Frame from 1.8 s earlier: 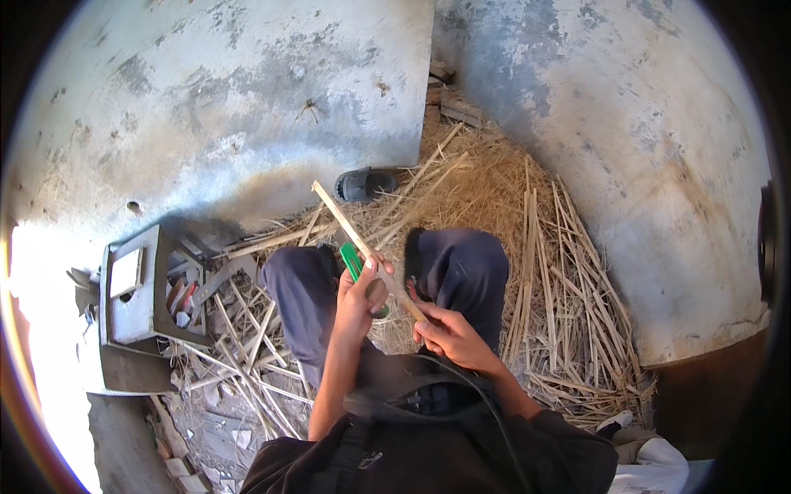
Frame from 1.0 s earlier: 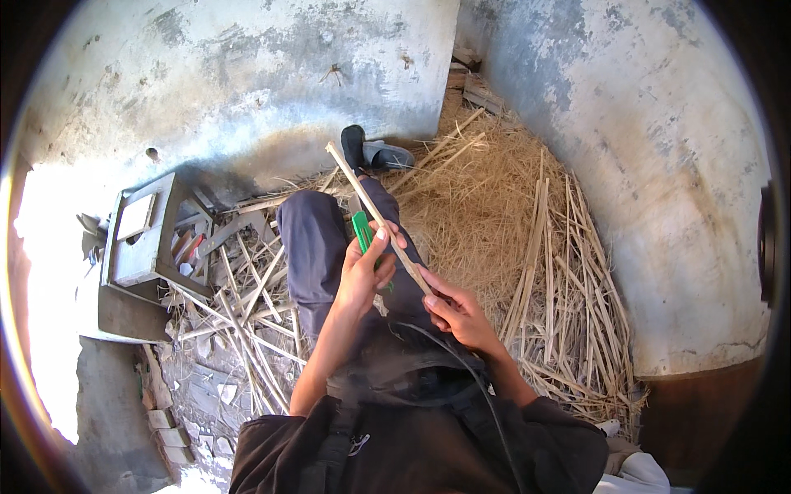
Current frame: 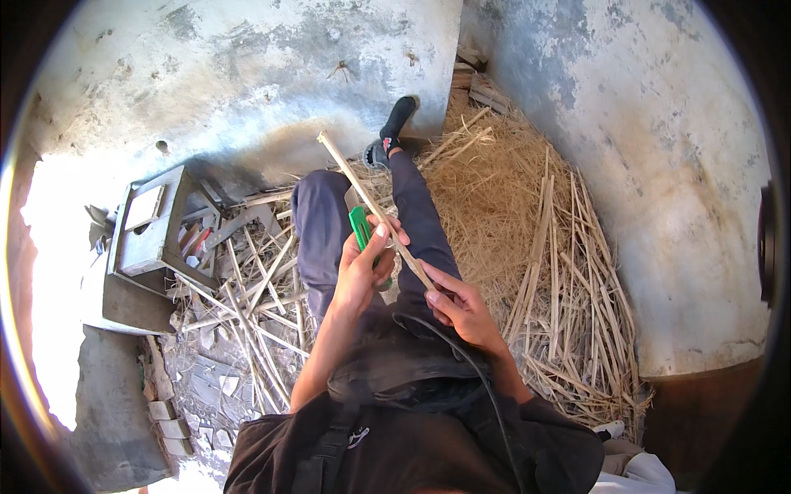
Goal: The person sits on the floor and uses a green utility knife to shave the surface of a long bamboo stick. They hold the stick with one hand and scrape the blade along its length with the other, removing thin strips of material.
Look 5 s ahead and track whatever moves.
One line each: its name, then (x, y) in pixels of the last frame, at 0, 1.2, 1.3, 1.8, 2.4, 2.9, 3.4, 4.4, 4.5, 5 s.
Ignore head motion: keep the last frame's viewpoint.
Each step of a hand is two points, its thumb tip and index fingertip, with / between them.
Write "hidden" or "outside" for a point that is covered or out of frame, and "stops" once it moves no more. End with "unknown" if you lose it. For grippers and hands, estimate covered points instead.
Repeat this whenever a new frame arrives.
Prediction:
green utility knife: (361, 228) (421, 263) (424, 264) (423, 261) (395, 197) (356, 192) (426, 252) (426, 253) (425, 253) (411, 230)
long bamboo stick: (384, 221) (427, 204) (429, 205) (428, 210) (434, 220) (452, 215) (433, 204) (436, 204) (436, 205) (433, 217)
left hand: (379, 224)/(396, 223) (423, 277)/(422, 250) (422, 277)/(423, 248) (421, 270)/(420, 245) (397, 209)/(389, 190) (363, 204)/(355, 185) (426, 257)/(423, 235) (423, 262)/(424, 240) (423, 262)/(423, 240) (408, 238)/(403, 218)
right hand: (428, 295)/(420, 263) (457, 288)/(457, 255) (459, 287)/(461, 252) (462, 291)/(465, 259) (467, 298)/(471, 267) (474, 295)/(477, 270) (463, 277)/(465, 251) (464, 277)/(462, 257) (464, 276)/(462, 256) (465, 288)/(464, 267)

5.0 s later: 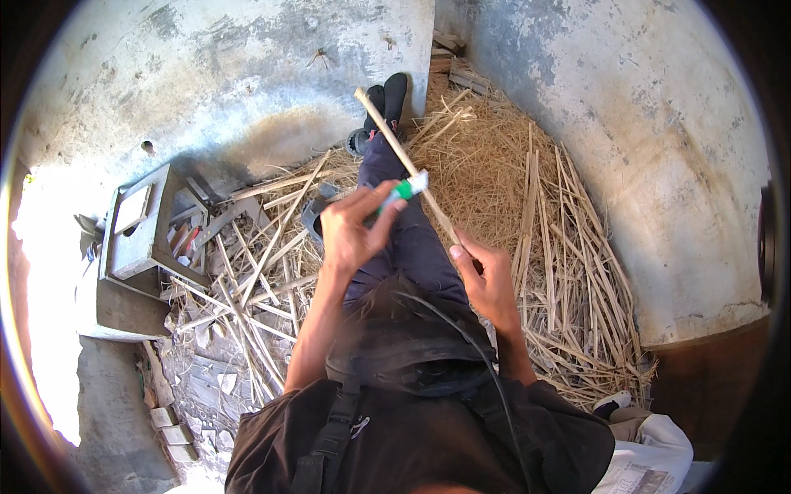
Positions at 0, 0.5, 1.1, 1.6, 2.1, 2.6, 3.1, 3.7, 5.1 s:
green utility knife: (398, 194) (388, 199) (411, 220) (364, 173) (411, 219) (402, 207) (332, 163) (404, 216) (399, 208)
long bamboo stick: (419, 180) (424, 173) (413, 175) (413, 197) (415, 171) (415, 177) (405, 199) (411, 175) (411, 178)
left hand: (395, 202)/(389, 183) (388, 205)/(385, 185) (412, 229)/(411, 205) (363, 184)/(354, 167) (407, 226)/(405, 205) (398, 214)/(393, 193) (337, 173)/(327, 158) (402, 225)/(402, 202) (399, 217)/(398, 193)
right hand: (457, 248)/(453, 229) (455, 247)/(454, 225) (447, 242)/(454, 214) (450, 259)/(457, 232) (452, 240)/(461, 213) (450, 245)/(458, 219) (449, 261)/(456, 235) (450, 242)/(456, 217) (449, 247)/(447, 224)

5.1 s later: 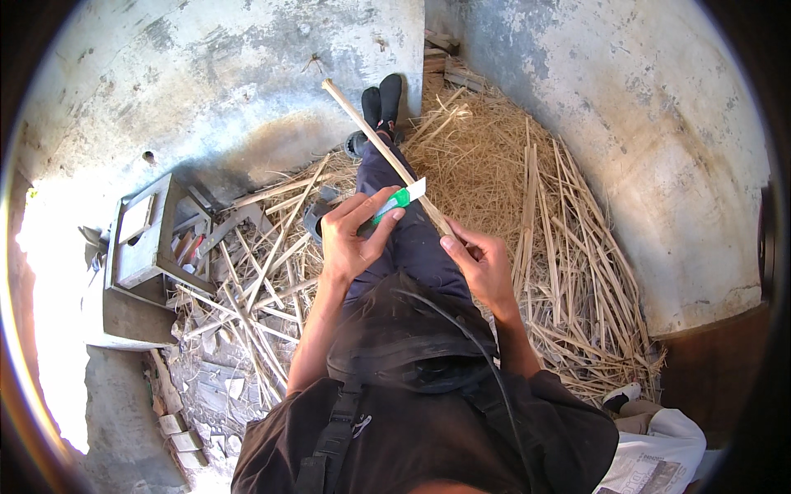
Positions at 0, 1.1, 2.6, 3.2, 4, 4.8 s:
green utility knife: (393, 204) (373, 171) (383, 183) (357, 161) (371, 174) (302, 126)
long bamboo stick: (404, 174) (413, 187) (410, 175) (414, 187) (410, 180) (405, 203)
left hand: (394, 212)/(392, 189) (375, 177)/(367, 159) (383, 192)/(375, 172) (357, 170)/(350, 152) (374, 182)/(366, 164) (310, 134)/(294, 123)
right hand: (445, 240)/(443, 218) (455, 250)/(455, 231) (450, 242)/(449, 219) (457, 251)/(458, 228) (455, 250)/(453, 227) (464, 266)/(462, 241)

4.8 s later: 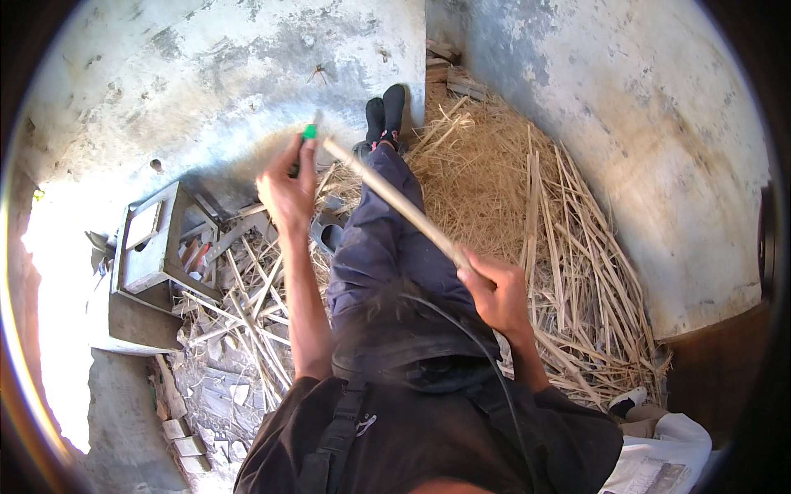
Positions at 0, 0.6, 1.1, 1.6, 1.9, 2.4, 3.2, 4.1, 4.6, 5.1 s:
green utility knife: (308, 136) (333, 152) (343, 151) (359, 136) (353, 131) (301, 126) (387, 138) (393, 135) (394, 148) (390, 141)
long bamboo stick: (408, 210) (412, 180) (412, 170) (407, 158) (408, 162) (449, 131) (402, 119) (406, 123) (400, 130) (400, 123)
left hand: (316, 143)/(300, 133) (351, 147)/(362, 144) (374, 136)/(365, 133) (371, 125)/(366, 125) (370, 121)/(369, 120) (322, 114)/(328, 120) (412, 131)/(411, 129) (409, 128)/(416, 125) (407, 139)/(408, 129) (394, 143)/(390, 139)
right hand: (466, 270)/(464, 246) (451, 248)/(440, 231) (451, 243)/(453, 215) (447, 228)/(451, 200) (446, 228)/(445, 208) (467, 185)/(458, 178) (432, 164)/(422, 159) (429, 153)/(432, 135) (413, 139)/(414, 127) (421, 153)/(413, 154)

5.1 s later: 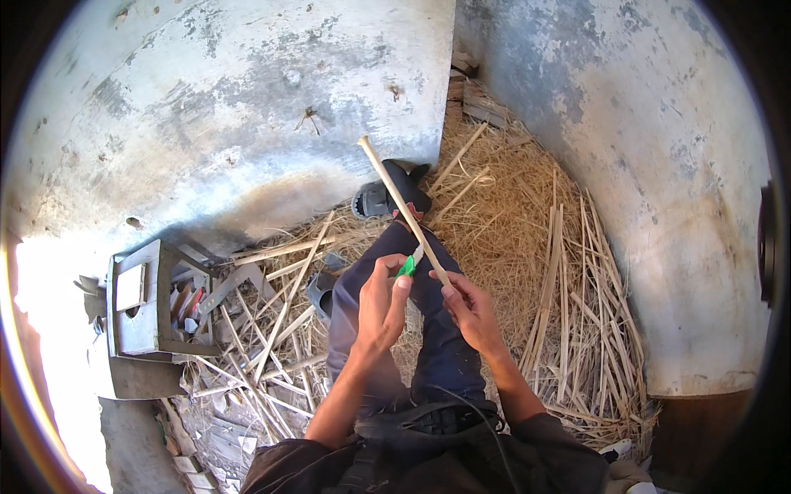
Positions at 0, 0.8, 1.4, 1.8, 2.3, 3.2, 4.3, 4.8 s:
green utility knife: (405, 269) (418, 270) (370, 230) (373, 229) (375, 227) (376, 243) (367, 233) (362, 237)
long bamboo stick: (418, 232) (414, 228) (414, 249) (416, 249) (423, 248) (426, 242) (420, 249) (416, 251)
left hand: (411, 276)/(405, 262) (420, 281)/(414, 259) (372, 239)/(363, 223) (374, 238)/(367, 221) (368, 233)/(361, 216) (377, 250)/(371, 232) (370, 239)/(362, 222) (361, 239)/(352, 223)
right hand: (444, 287)/(433, 276) (451, 280)/(449, 266) (452, 299)/(450, 288) (456, 299)/(454, 284) (459, 299)/(460, 282) (464, 299)/(464, 282) (460, 305)/(461, 290) (456, 308)/(455, 291)

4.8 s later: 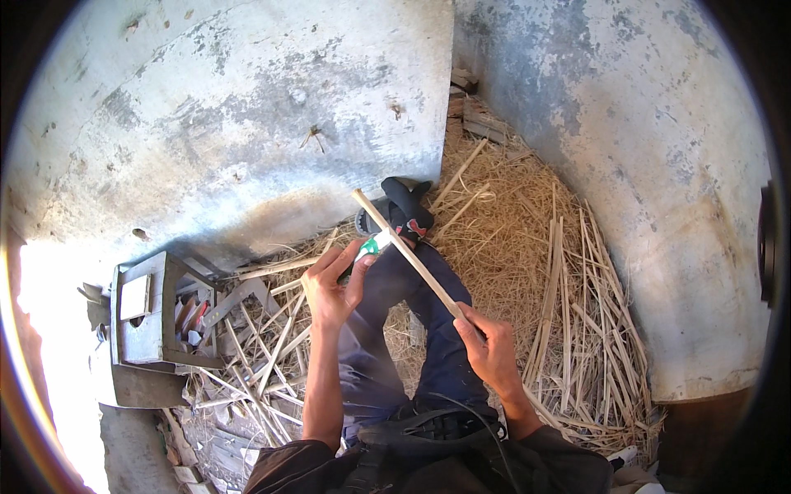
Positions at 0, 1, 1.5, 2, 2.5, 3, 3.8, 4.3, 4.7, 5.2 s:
green utility knife: (366, 252) (355, 259) (353, 260) (371, 276) (391, 277) (387, 275) (371, 256) (313, 252) (357, 254) (353, 253)
long bamboo stick: (418, 266) (408, 273) (404, 280) (412, 267) (414, 264) (412, 267) (412, 273) (435, 272) (424, 263) (418, 271)
left hand: (364, 254)/(357, 239) (381, 253)/(377, 245) (384, 254)/(386, 243) (395, 275)/(393, 250) (399, 285)/(388, 261) (393, 283)/(379, 254) (354, 257)/(340, 233) (290, 236)/(325, 224) (359, 257)/(385, 249) (384, 249)/(383, 246)
right hand: (457, 319)/(456, 304) (442, 329)/(437, 312) (430, 335)/(425, 316) (434, 310)/(423, 287) (445, 311)/(435, 289) (446, 310)/(439, 293) (446, 319)/(440, 303) (465, 319)/(449, 304) (453, 309)/(439, 294) (448, 314)/(444, 291)

